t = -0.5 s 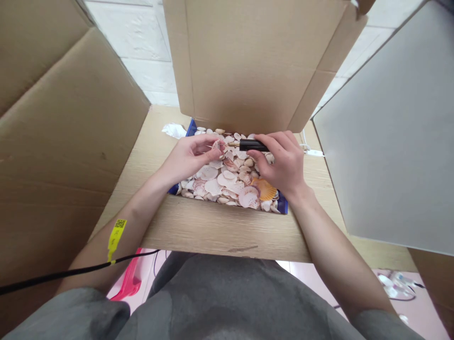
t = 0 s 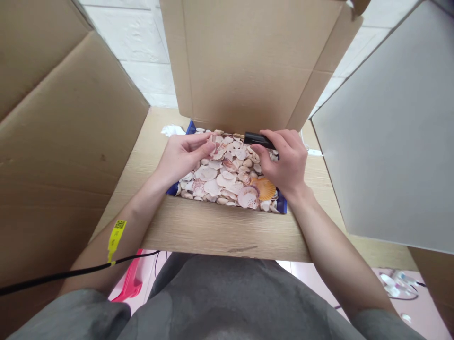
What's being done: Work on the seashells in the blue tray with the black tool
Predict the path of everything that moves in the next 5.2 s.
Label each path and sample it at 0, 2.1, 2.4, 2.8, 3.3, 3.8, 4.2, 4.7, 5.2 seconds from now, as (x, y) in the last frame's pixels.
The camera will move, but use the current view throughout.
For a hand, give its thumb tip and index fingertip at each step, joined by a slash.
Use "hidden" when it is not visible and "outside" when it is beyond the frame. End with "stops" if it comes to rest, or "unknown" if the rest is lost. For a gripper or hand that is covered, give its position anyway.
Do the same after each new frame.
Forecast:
small pinkish-white seashell: (212, 141) hidden hidden (217, 144) (218, 144) (216, 138) (219, 139) (220, 143) (222, 145)
left hand: (218, 145)/(219, 136) (236, 295)/(352, 263) unknown

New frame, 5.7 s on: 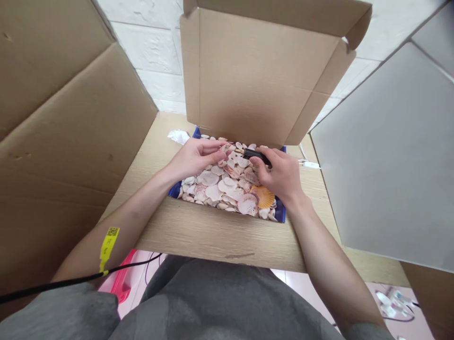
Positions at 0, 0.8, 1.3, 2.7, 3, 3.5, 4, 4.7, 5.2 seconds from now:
left hand: (229, 154)/(232, 145) (233, 160)/(239, 154) (230, 155)/(233, 147) (231, 159)/(232, 158) (233, 160)/(234, 162) (232, 157)/(232, 162) (228, 158)/(229, 151) (228, 157)/(230, 147) (231, 159)/(234, 158)
right hand: (253, 159)/(255, 151) (265, 155)/(259, 143) (251, 160)/(255, 153) (255, 159)/(260, 146) (260, 158)/(260, 146) (260, 157)/(261, 143) (249, 164)/(254, 157) (249, 163)/(255, 152) (257, 160)/(256, 146)

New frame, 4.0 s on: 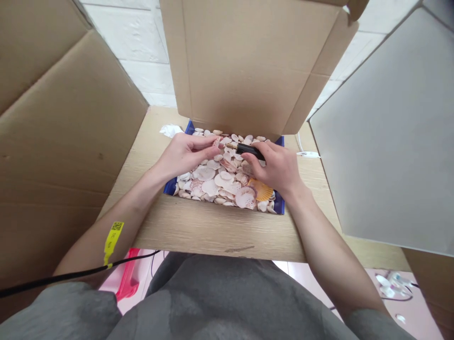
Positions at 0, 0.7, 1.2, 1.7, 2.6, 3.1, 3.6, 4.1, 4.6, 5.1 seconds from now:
small pinkish-white seashell: (218, 144) (217, 143) (220, 147) (219, 146) (220, 154) (220, 153) (221, 154) (219, 153) (223, 152) (223, 151)
left hand: (222, 152)/(224, 144) (222, 151)/(224, 139) (225, 152)/(229, 151) (226, 155)/(229, 146) (227, 163)/(227, 152) (226, 162)/(226, 155) (227, 163)/(228, 154) (226, 161)/(227, 152) (227, 161)/(231, 153) (229, 160)/(230, 146)
right hand: (244, 156)/(250, 149) (245, 156)/(250, 144) (253, 151)/(251, 138) (244, 157)/(251, 144) (241, 162)/(247, 151) (244, 160)/(245, 147) (241, 162)/(246, 151) (239, 164)/(243, 153) (239, 162)/(243, 149) (241, 159)/(245, 145)

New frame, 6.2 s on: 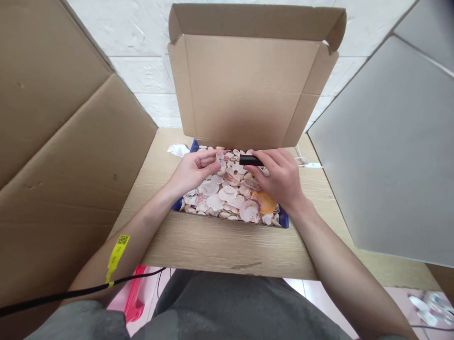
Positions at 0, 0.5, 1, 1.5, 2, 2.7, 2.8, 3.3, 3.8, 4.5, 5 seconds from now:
black pen-shaped rotary tool: (256, 161) (257, 160) (257, 162) (256, 161) (257, 162) (251, 166) (252, 165) (252, 166) (251, 171) stops
small pinkish-white seashell: (220, 158) (223, 165) stops
left hand: (226, 165)/(228, 153) (229, 170)/(232, 174) (228, 171)/(231, 165) (230, 173)/(235, 169) (229, 174)/(235, 167) (229, 176)/(235, 164) (230, 178)/(236, 165) (229, 175)/(235, 160) stops
right hand: (248, 168)/(252, 155) (253, 167)/(252, 150) (248, 168)/(251, 154) (250, 169)/(250, 153) (248, 168)/(252, 156) (249, 171)/(246, 158) (251, 170)/(244, 158) (245, 174)/(247, 159) (242, 177)/(246, 166) stops

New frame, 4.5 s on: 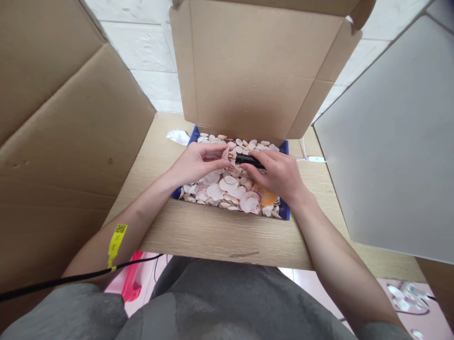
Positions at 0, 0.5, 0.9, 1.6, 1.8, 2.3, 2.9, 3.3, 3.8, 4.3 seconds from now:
black pen-shaped rotary tool: (253, 161) (253, 161) (253, 159) (256, 157) (256, 156) (258, 152) (259, 152) (260, 150) stops
small pinkish-white seashell: (227, 156) (226, 154) (227, 152) (220, 145) (220, 145) (223, 149) (223, 147) (225, 149) stops
left hand: (231, 165)/(237, 150) (232, 164)/(237, 148) (232, 160)/(236, 147) (226, 152)/(229, 140) (227, 153)/(230, 142) (228, 156)/(233, 145) (229, 155)/(230, 138) (229, 155)/(231, 140) (229, 155)/(233, 144) (229, 155)/(233, 144)
right hand: (244, 167)/(249, 156) (243, 167)/(249, 156) (246, 165)/(249, 153) (247, 162)/(252, 151) (247, 162)/(251, 151) (252, 158)/(253, 145) (252, 158)/(253, 145) (254, 156)/(255, 143) stops

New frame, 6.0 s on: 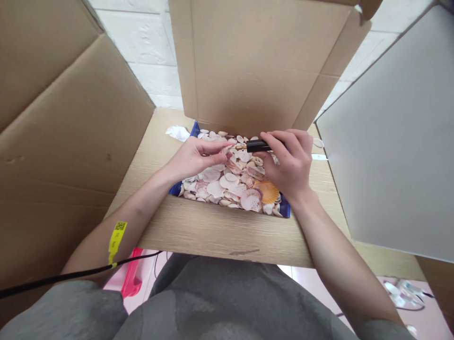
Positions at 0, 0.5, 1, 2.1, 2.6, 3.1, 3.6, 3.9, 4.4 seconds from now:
black pen-shaped rotary tool: (265, 145) (263, 147) (264, 146) (259, 149) (254, 157) (254, 157) (256, 154) (259, 151) (257, 155)
small pinkish-white seashell: (228, 151) (228, 149) (230, 152) (229, 149) (229, 154) (228, 152) (225, 146) (220, 141) (220, 145)
left hand: (232, 157)/(235, 146) (231, 155)/(234, 142) (232, 159)/(237, 146) (232, 158)/(235, 142) (232, 163)/(236, 146) (233, 162)/(237, 144) (231, 155)/(232, 141) (227, 150)/(226, 137) (229, 153)/(226, 139)
right hand: (260, 151)/(260, 136) (254, 154)/(257, 139) (259, 152)/(260, 132) (251, 158)/(253, 140) (246, 165)/(248, 151) (246, 165)/(249, 151) (247, 162)/(251, 149) (250, 158)/(254, 146) (248, 161)/(252, 150)

